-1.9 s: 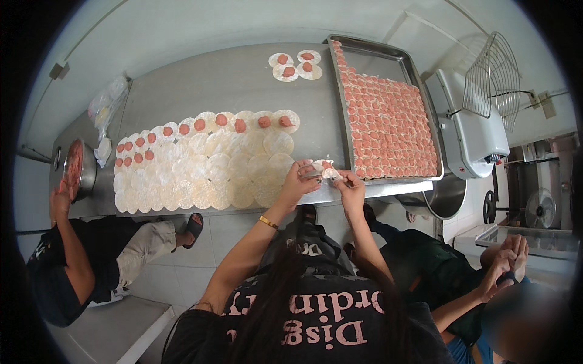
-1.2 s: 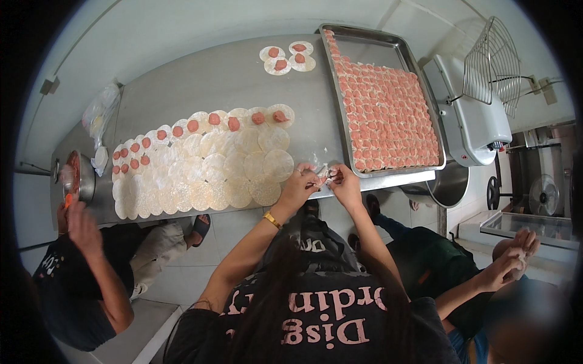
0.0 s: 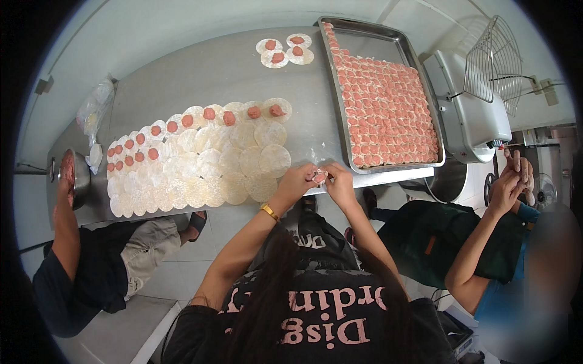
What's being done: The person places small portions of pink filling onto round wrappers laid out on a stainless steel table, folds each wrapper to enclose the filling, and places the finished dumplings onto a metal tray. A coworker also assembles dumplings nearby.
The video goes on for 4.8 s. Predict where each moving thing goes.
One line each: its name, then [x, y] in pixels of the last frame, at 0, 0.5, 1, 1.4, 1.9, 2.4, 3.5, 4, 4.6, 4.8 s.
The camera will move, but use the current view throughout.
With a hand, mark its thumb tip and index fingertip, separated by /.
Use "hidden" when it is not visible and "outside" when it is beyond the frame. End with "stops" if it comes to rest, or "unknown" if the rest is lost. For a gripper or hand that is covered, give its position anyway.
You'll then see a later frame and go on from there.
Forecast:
round wrapper dumpling with pink filling: [320, 177] [323, 178] [322, 176] [324, 174] [323, 173] [322, 172] [323, 173] [315, 172] [369, 54] [361, 51]
left hand: [319, 184]/[314, 172] [320, 187]/[314, 175] [320, 182]/[313, 174] [320, 181]/[315, 171] [319, 180]/[315, 169] [317, 177]/[314, 167] [316, 177]/[312, 169] [308, 175]/[307, 172] [313, 183]/[311, 178] [310, 165]/[311, 159]
right hand: [327, 180]/[322, 167] [328, 181]/[325, 169] [328, 182]/[325, 170] [328, 179]/[325, 165] [328, 175]/[326, 164] [326, 176]/[325, 162] [329, 178]/[322, 163] [327, 177]/[318, 164] [366, 60]/[367, 49] [361, 56]/[359, 47]

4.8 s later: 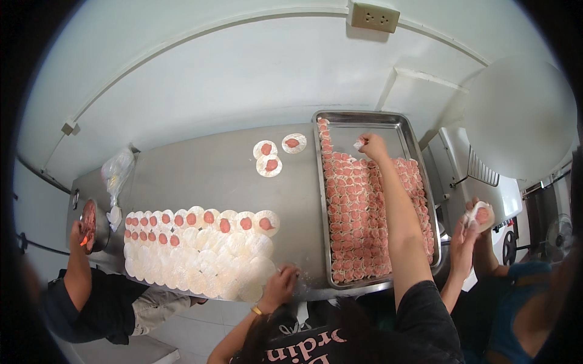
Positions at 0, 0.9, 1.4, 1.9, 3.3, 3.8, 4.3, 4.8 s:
round wrapper dumpling with pink filling: [360, 145] [351, 148] [349, 155] [351, 160] [356, 156] hidden hidden hidden
round wrapper dumpling with pink filling: [266, 224] [266, 224] [266, 224] [266, 224] [266, 224] [266, 224] [267, 223] [299, 254]
left hand: [296, 273]/[298, 268] [340, 160]/[348, 156] [341, 164]/[347, 163] [342, 160]/[342, 159] [241, 260]/[247, 249] [231, 290]/[236, 280] [249, 293]/[255, 284] [286, 281]/[289, 277]
right hand: [360, 151]/[359, 140] [353, 151]/[350, 145] [354, 156]/[350, 153] [356, 162]/[350, 158] [360, 157]/[352, 155] [291, 196]/[285, 190] [289, 212]/[287, 206] [313, 247]/[320, 243]

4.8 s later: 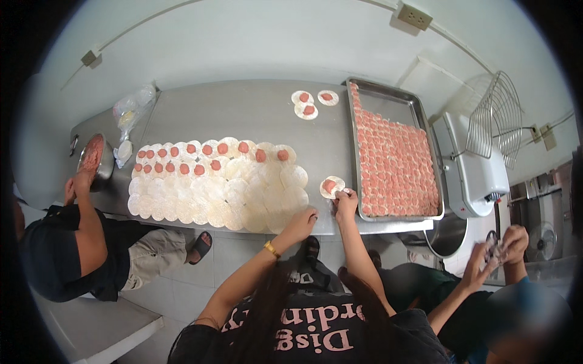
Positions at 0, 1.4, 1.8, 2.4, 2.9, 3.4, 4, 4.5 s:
round wrapper dumpling with pink filling: [332, 187] [332, 202] [326, 219] [328, 222] [329, 219] [328, 223] [329, 221] [406, 117]
left hand: [312, 217]/[315, 214] [323, 207]/[322, 199] [321, 223]/[320, 217] [324, 229]/[321, 220] [325, 227]/[319, 216] [327, 228]/[321, 220] [323, 223]/[320, 218] [278, 237]/[277, 233]
right hand: [336, 190]/[342, 187] [335, 212]/[337, 202] [331, 225]/[330, 212] [332, 223]/[331, 214] [335, 223]/[332, 215] [337, 226]/[333, 213] [329, 227]/[328, 214] [397, 123]/[400, 115]

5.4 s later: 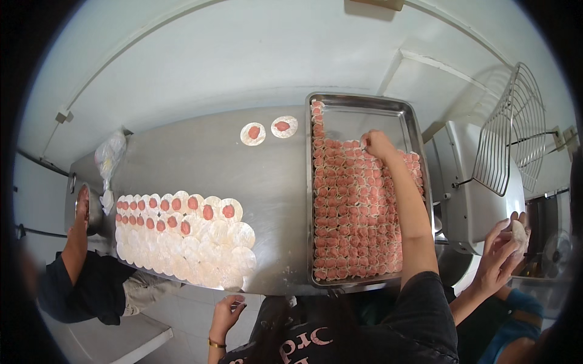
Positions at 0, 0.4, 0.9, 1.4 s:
left hand: [244, 305]/[241, 300] [245, 307]/[242, 302] [241, 317]/[238, 312] [236, 322]/[233, 318]

